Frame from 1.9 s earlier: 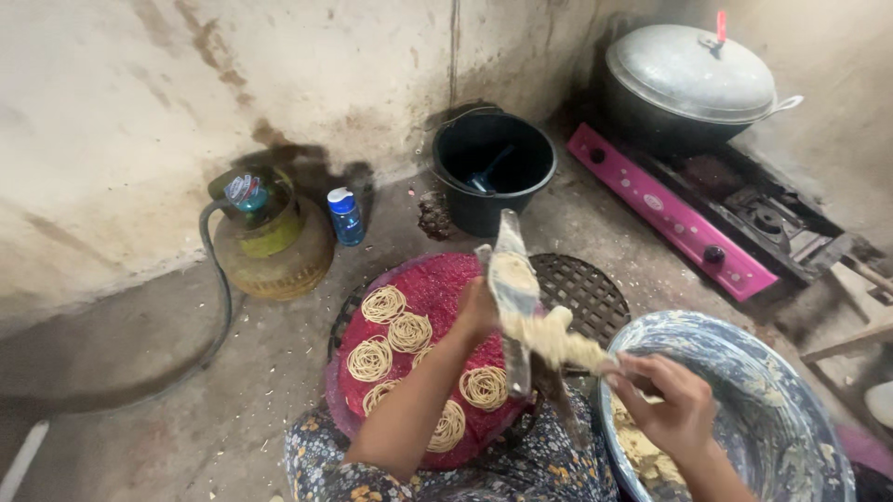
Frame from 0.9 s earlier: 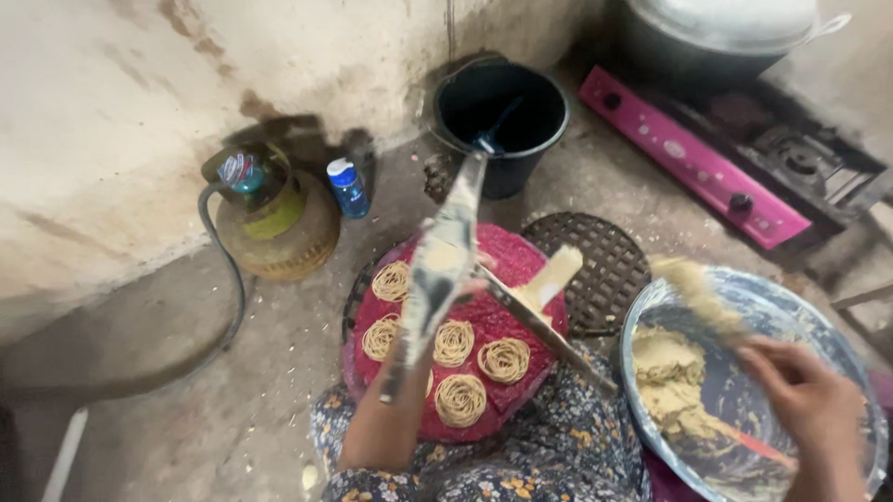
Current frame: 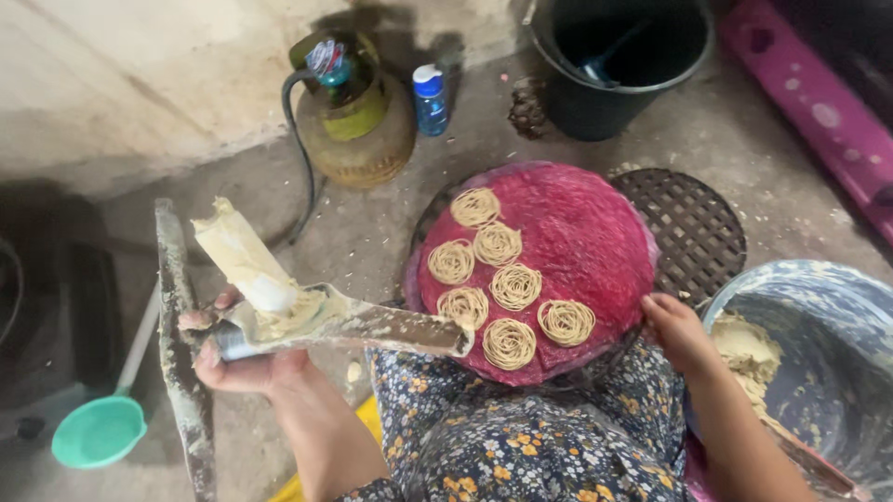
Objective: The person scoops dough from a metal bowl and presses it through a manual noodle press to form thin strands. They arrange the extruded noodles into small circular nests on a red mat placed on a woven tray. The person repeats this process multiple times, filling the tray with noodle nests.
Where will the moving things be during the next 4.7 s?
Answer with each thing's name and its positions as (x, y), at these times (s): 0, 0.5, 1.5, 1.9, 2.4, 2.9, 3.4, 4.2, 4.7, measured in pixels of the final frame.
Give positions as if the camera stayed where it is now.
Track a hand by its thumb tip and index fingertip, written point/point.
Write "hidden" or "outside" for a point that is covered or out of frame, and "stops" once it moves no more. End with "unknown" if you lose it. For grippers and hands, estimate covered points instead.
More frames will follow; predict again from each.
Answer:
metal noodle press barrel with handles: (184, 342) (273, 300) (499, 271) (507, 266) (577, 377) (583, 320) (585, 335) (598, 357) (592, 343)
wooden press plunger with handles: (300, 310) (406, 291) (584, 272) (561, 249) (731, 312) (643, 302) (641, 327) (672, 375) (668, 377)
woven tray with red mat: (530, 272) (510, 275) stops
left hand: (213, 350)/(191, 333) (308, 304)/(296, 277) (512, 297)/(513, 238) (530, 303)/(519, 249) (485, 321)/(558, 169) (494, 178)/(540, 180) (473, 180)/(505, 214) (500, 217)/(543, 245) (605, 332)/(615, 322)
right hand: (644, 296)/(635, 302) (613, 387)/(589, 394) (581, 365)/(624, 292) (569, 359)/(602, 262) (765, 471)/(631, 411) (734, 377)/(651, 338) (751, 422)/(693, 376) (776, 486)/(731, 428) (738, 478)/(701, 413)

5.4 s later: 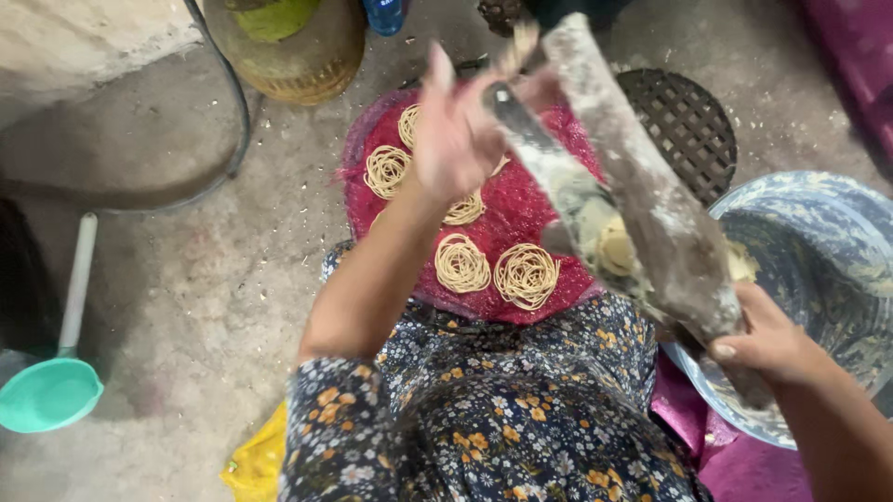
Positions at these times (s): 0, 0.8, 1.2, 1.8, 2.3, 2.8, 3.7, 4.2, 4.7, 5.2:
metal noodle press barrel with handles: (593, 230) (544, 171) (545, 185) (547, 208) (563, 176) (582, 174) (610, 204) (594, 215) (615, 248) (642, 219)
wooden press plunger with handles: (667, 230) (597, 163) (599, 179) (597, 206) (604, 167) (635, 170) (643, 191) (631, 200) (645, 236) (682, 205)
left hand: (458, 47)/(558, 45) (422, 20)/outside (404, 13)/outside (392, 28)/outside (534, 150)/(545, 175) (509, 113)/(496, 74) (478, 6)/outside outside (566, 97)/(617, 107) (594, 181)/(599, 213)
right hand: (720, 346)/(681, 301) (667, 235)/(640, 229) (669, 261)/(652, 234) (669, 287)/(655, 249) (648, 256)/(638, 223) (680, 267)/(655, 239) (706, 262)/(692, 257) (697, 276)/(694, 246) (715, 319)/(687, 289) (734, 299)/(704, 279)

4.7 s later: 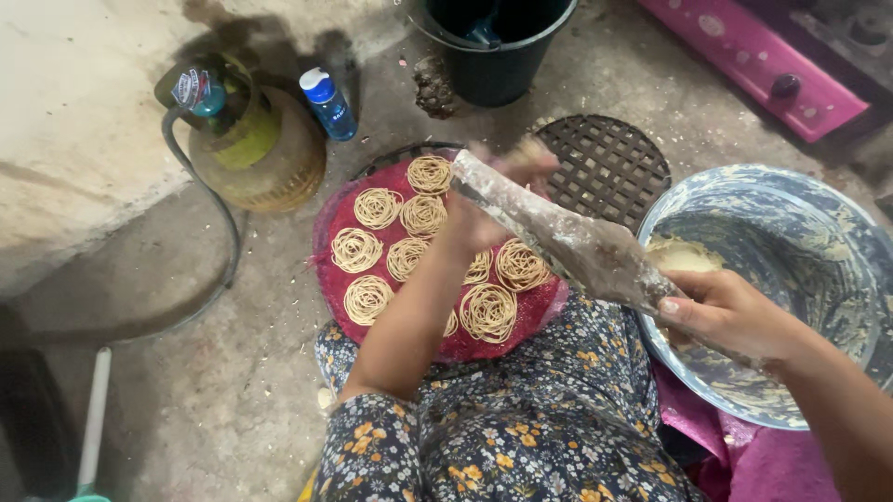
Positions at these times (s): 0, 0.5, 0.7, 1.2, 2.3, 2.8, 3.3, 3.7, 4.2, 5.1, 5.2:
metal noodle press barrel with handles: (565, 265) (581, 235) (590, 200) (589, 209) (368, 307) (406, 315) (573, 256) (568, 252) (562, 260) (590, 266) (593, 260)
wooden press plunger with handles: (586, 248) (609, 215) (626, 194) (626, 189) (334, 323) (372, 303) (605, 235) (587, 234) (589, 249) (624, 252) (627, 251)
woven tray with red mat: (438, 254) (438, 254) (438, 254) (438, 254) (469, 239) (474, 256) (458, 266) stops
left hand: (484, 153)/(529, 151) (537, 213)/(554, 240) (549, 226)/(545, 226) (515, 241)/(497, 194) (414, 284)/(394, 264) (435, 290)/(419, 268) (568, 269)/(545, 161) (427, 120)/(479, 88) (409, 122)/(470, 87) (532, 160)/(578, 158) (561, 205)/(583, 222)
right hand: (665, 305)/(638, 286) (677, 284)/(651, 274) (691, 271)/(664, 263) (676, 267)/(650, 268) (573, 223)/(564, 223) (577, 310)/(565, 302) (639, 314)/(634, 350) (662, 269)/(653, 303) (681, 293)/(658, 298) (699, 319)/(675, 302) (698, 316)/(672, 305)

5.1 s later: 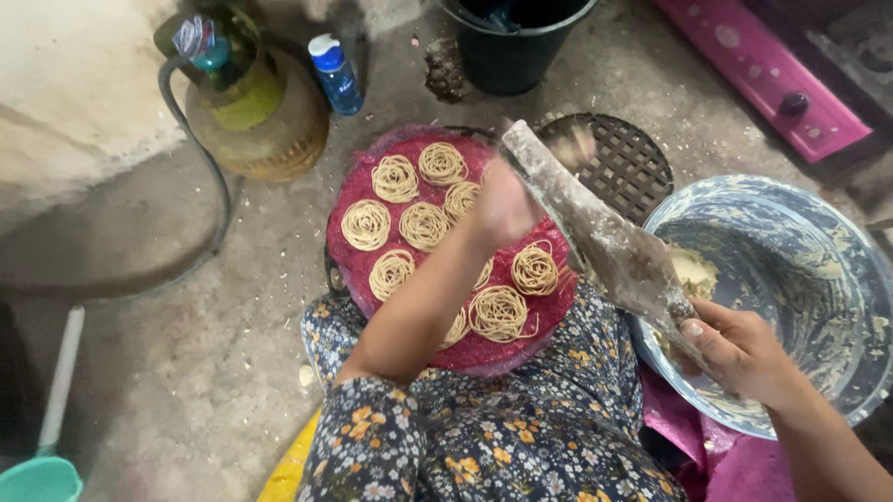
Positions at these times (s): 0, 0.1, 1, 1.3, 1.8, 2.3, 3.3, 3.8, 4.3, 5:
metal noodle press barrel with handles: (586, 262) (589, 257) (599, 232) (439, 269) (320, 327) (342, 335) (567, 322) (444, 262) (460, 265) (324, 309)
wooden press plunger with handles: (621, 251) (624, 251) (631, 225) (460, 252) (296, 348) (339, 335) (559, 377) (760, 335) (766, 226) (460, 313)
left hand: (539, 147)/(586, 150) (563, 198)/(583, 219) (500, 264)/(496, 211) (506, 280)/(476, 226) (383, 308)/(348, 280) (406, 319)/(384, 304) (543, 313)/(539, 298) (475, 273)/(482, 227) (492, 278)/(497, 212) (375, 324)/(372, 287)
right hand: (689, 323)/(666, 305) (688, 320)/(663, 307) (681, 310)/(654, 305) (546, 336)/(525, 320) (547, 350)/(533, 336) (569, 311)/(558, 288) (567, 345)/(561, 307) (790, 257)/(833, 222) (843, 237)/(877, 232) (537, 352)/(552, 293)

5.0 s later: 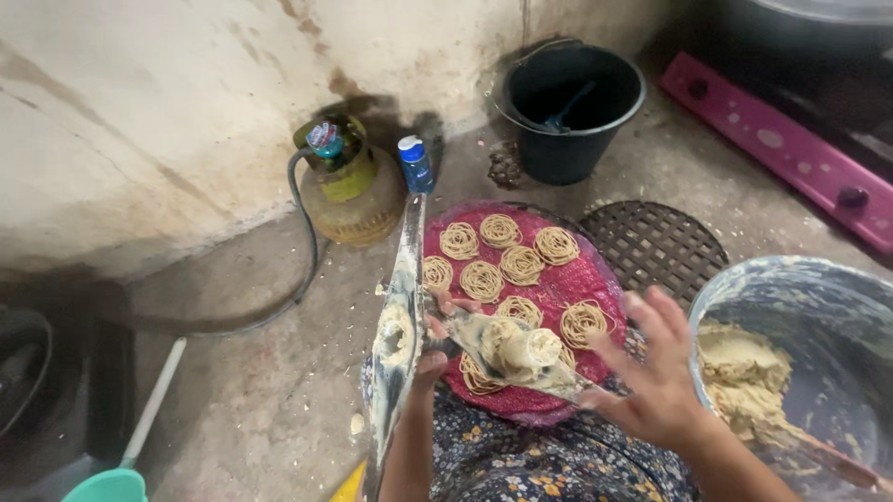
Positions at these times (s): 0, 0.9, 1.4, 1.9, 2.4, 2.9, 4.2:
metal noodle press barrel with handles: (396, 335) (397, 338) (439, 297) (397, 316) (368, 296) (404, 272) (546, 334)
wooden press plunger with handles: (513, 351) (517, 359) (526, 320) (545, 325) (474, 367) (504, 359) (638, 387)
dough-covered wooden spatula: (816, 453) (816, 453) (841, 452) (866, 450) (889, 449) (813, 424) (846, 416)
left hand: (438, 353)/(438, 321) (451, 362)/(443, 340) (456, 306)/(449, 280) (431, 336)/(426, 306) (387, 338)/(395, 308) (420, 330)/(429, 298) (599, 364)/(597, 336)
right hand: (586, 392)/(599, 333) (576, 435)/(564, 344) unknown

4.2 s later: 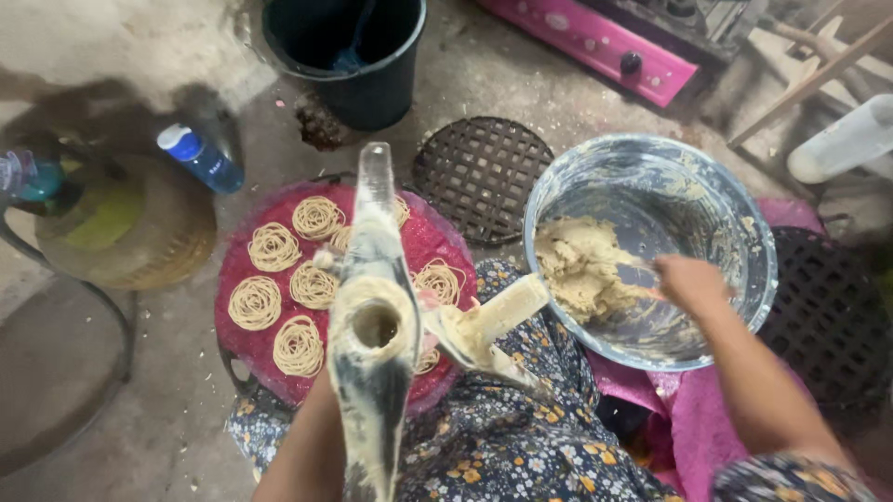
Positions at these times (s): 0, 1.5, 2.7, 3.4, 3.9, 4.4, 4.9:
metal noodle press barrel with handles: (374, 323) (521, 238) (479, 209) (486, 205) (440, 154) (419, 138) (412, 144)
wooden press plunger with handles: (474, 335) (485, 176) (513, 228) (524, 218) (493, 170) (474, 158) (463, 179)
dough-covered wooden spatula: (645, 265) (664, 209) (625, 162) (600, 129) (508, 90) (489, 124) (478, 134)
left hand: (434, 330)/(425, 301) (529, 236)/(512, 205) (473, 212)/(466, 191) (478, 210)/(472, 184) (429, 144)/(409, 103) (417, 132)/(407, 119) (413, 151)/(404, 133)
right hand: (659, 275)/(654, 270) (645, 201)/(583, 195) (668, 202)/(627, 173) (543, 183)/(555, 154) (549, 133)/(547, 114) (504, 140)/(508, 128) (493, 147)/(500, 132)

